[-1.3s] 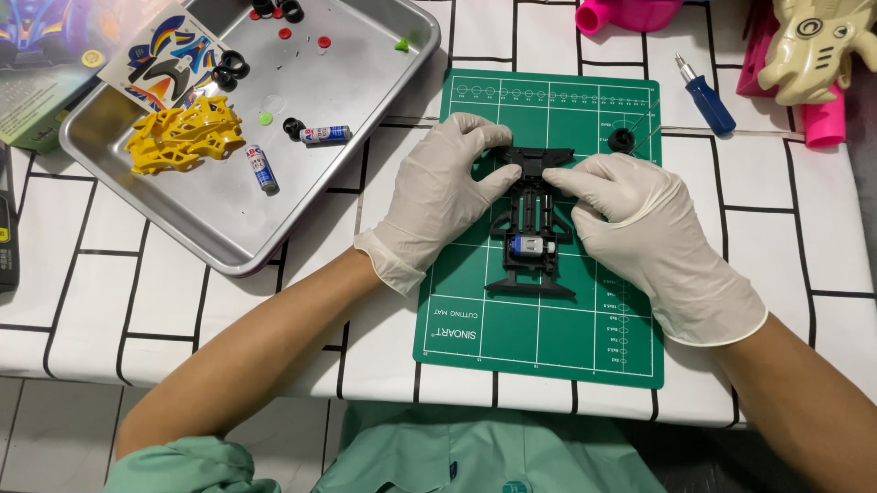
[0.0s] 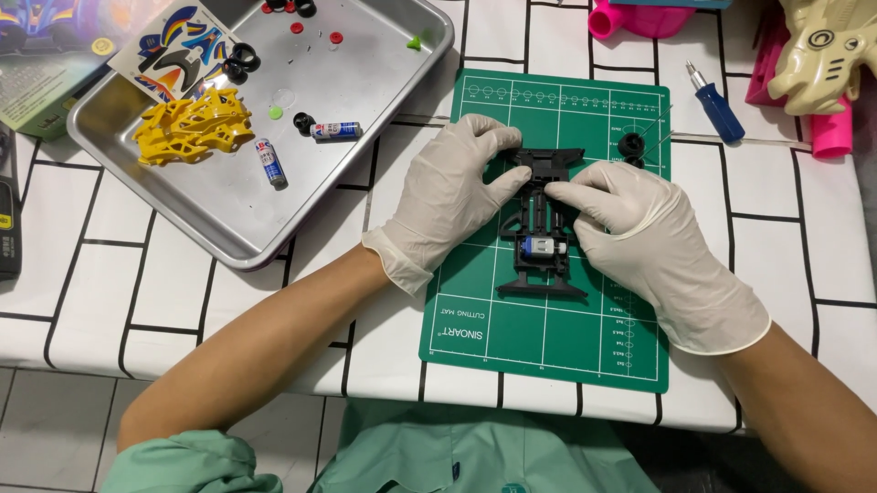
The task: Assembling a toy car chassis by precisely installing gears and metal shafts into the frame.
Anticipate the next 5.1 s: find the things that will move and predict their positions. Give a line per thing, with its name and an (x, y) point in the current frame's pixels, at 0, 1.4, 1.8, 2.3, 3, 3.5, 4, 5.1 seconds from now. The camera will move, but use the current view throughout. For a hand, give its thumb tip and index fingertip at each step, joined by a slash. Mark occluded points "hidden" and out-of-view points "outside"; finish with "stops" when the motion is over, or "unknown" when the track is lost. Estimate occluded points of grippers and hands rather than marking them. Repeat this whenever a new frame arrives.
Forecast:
left hand: (526, 172)/(517, 141) (520, 171)/(515, 137) (516, 176)/(516, 138) (511, 176)/(512, 137) (517, 183)/(525, 167) (525, 191)/(534, 175) (526, 187)/(534, 176) (272, 118)/(276, 110)
right hand: (594, 206)/(553, 190) (608, 205)/(565, 177) (608, 204)/(571, 178) (615, 202)/(575, 177) (608, 207)/(563, 183) (606, 206)/(556, 183) (608, 205)/(558, 182) (703, 132)/(697, 114)

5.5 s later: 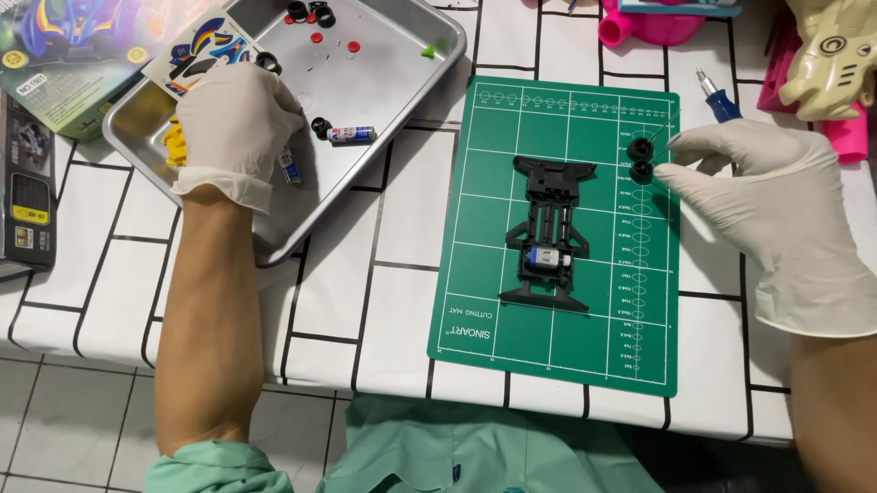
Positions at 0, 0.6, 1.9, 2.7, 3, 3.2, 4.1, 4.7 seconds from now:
black toy car chassis with motor: (550, 233) (550, 233) (550, 233) (547, 235) (546, 236) (547, 233) (542, 174) (532, 162)
black wheel on metal axle: (641, 173) (640, 172) (631, 283) (628, 283) (625, 281) (624, 282) (634, 230) (634, 236)
left hand: (290, 125)/(299, 119) (322, 80)/(329, 71) (576, 273)/(562, 267) (552, 263)/(514, 190) (555, 270)/(527, 189) (555, 271)/(533, 167) (564, 232)/(549, 188) (555, 224)/(541, 171)
right hand: (659, 169)/(671, 156) (650, 166)/(645, 158) (613, 279)/(606, 284) (609, 273)/(603, 283) (608, 271)/(602, 281) (601, 268)/(597, 278) (615, 234)/(611, 237) (610, 233)/(592, 235)

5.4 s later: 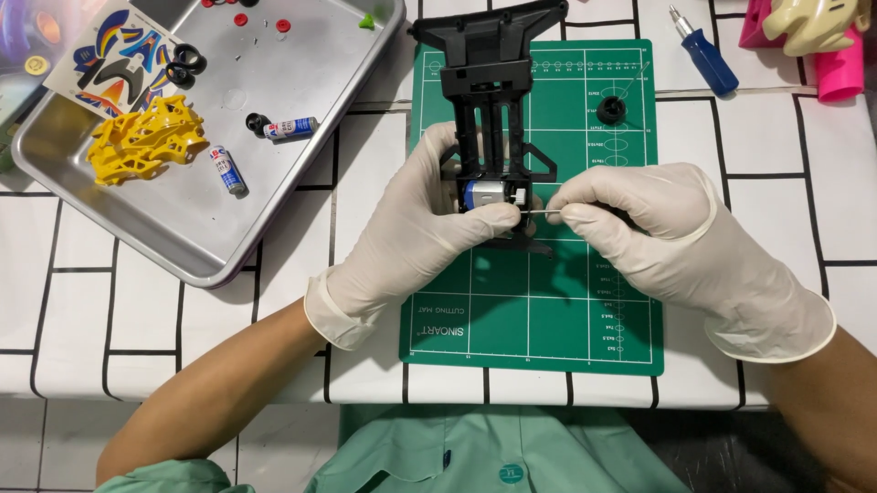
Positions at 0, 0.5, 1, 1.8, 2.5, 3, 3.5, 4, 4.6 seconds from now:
black toy car chassis with motor: (489, 134) (490, 135) (493, 142) (502, 147) (497, 143) (495, 146) (498, 124) (497, 128) (493, 142)
black wheel on metal axle: (606, 211) (605, 206) (601, 206) (535, 234) (576, 224) (585, 219) (593, 209) (594, 205) (534, 209)
left hand: (516, 213)/(494, 145) (517, 216)/(487, 149) (516, 222)/(480, 148) (514, 234)/(502, 161) (512, 229)/(483, 150) (509, 222)/(474, 148) (522, 208)/(494, 136) (523, 211)/(492, 134) (513, 212)/(489, 149)
right hand: (569, 213)/(556, 218) (559, 209)/(543, 223) (555, 210)/(542, 227) (567, 216)/(562, 234) (550, 223)/(539, 225) (542, 217)/(534, 226) (551, 207)/(547, 210) (548, 211)/(543, 230) (535, 217)/(560, 240)

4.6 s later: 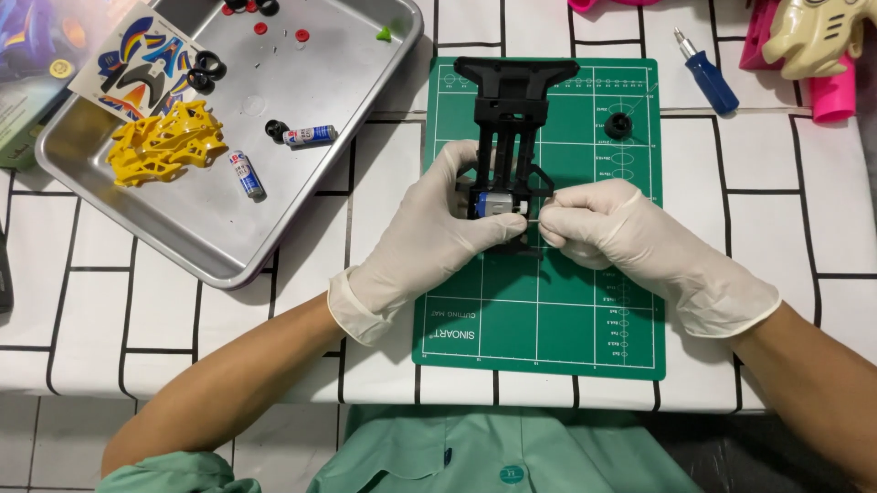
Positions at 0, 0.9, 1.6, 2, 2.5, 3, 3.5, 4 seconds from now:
black wheel on metal axle: (543, 219) (571, 224) (549, 221) (548, 224) (546, 228) (579, 220) (547, 222) (544, 223)
right hand: (543, 226)/(567, 249) (540, 220)/(550, 241) (544, 225)/(545, 259) (546, 226)/(546, 258) (543, 234)/(549, 261) (544, 235)/(550, 258) (551, 226)/(573, 255) (558, 226)/(567, 258)

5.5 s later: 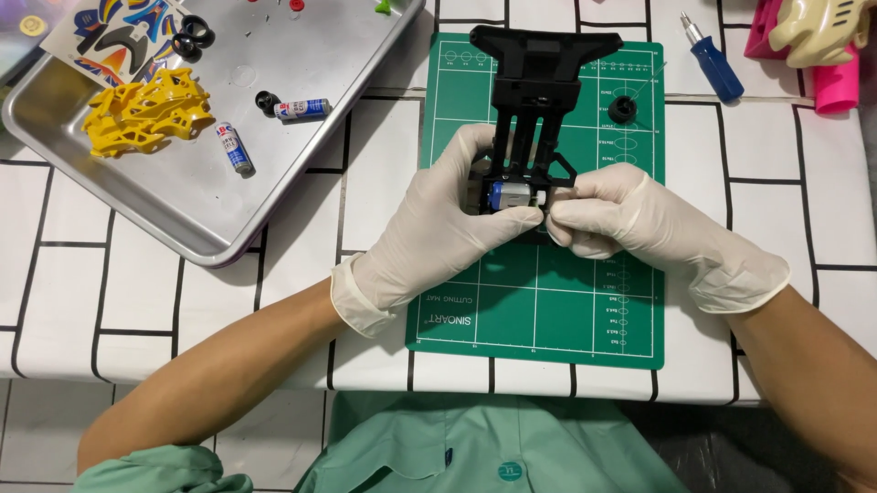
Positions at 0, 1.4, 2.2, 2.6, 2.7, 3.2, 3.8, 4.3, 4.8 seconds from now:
black wheel on metal axle: (550, 207) (552, 208) (573, 200) (572, 204) (572, 204) (567, 207) stops
right hand: (547, 218)/(564, 248) (550, 210)/(561, 245) (547, 214)/(552, 236) (562, 222)/(556, 219) (560, 222)/(556, 221) (551, 223)/(545, 229) (548, 227)/(541, 227) (558, 219)/(552, 220) (550, 227)/(538, 222)

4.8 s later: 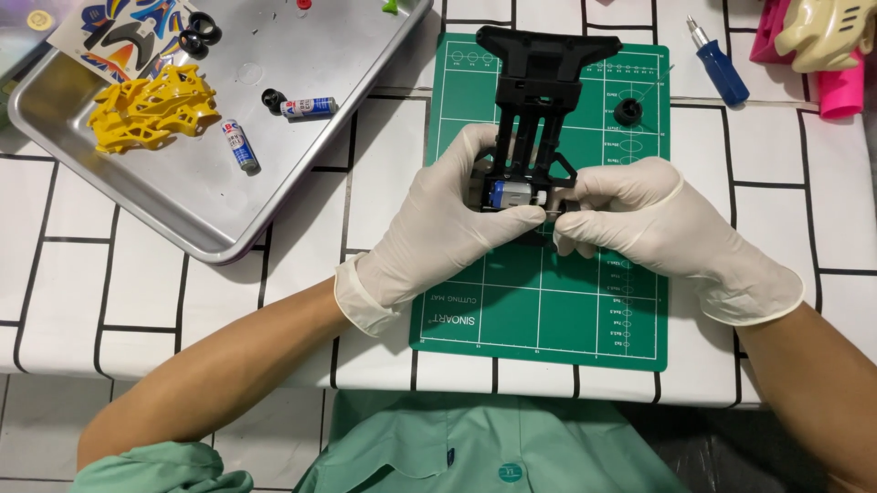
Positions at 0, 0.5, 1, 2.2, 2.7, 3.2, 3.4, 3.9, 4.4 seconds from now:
black toy car chassis with motor: (530, 137) (528, 135) (530, 140) (537, 140) (536, 140) (546, 152) (541, 148) (539, 141) (531, 139)
left hand: (542, 216)/(522, 149) (543, 211)/(520, 144) (540, 215)/(519, 149) (540, 233)/(518, 131) (542, 231)/(522, 130) (539, 239)/(531, 143) (537, 237)/(529, 144) (546, 229)/(527, 137) (541, 220)/(517, 154)
right hand: (555, 228)/(543, 222) (561, 221)/(560, 222) (550, 222)/(561, 226) (571, 224)/(589, 219) (572, 226)/(589, 215) (572, 231)/(605, 232) (570, 231)/(596, 230) (560, 234)/(574, 222) (562, 232)/(564, 207)

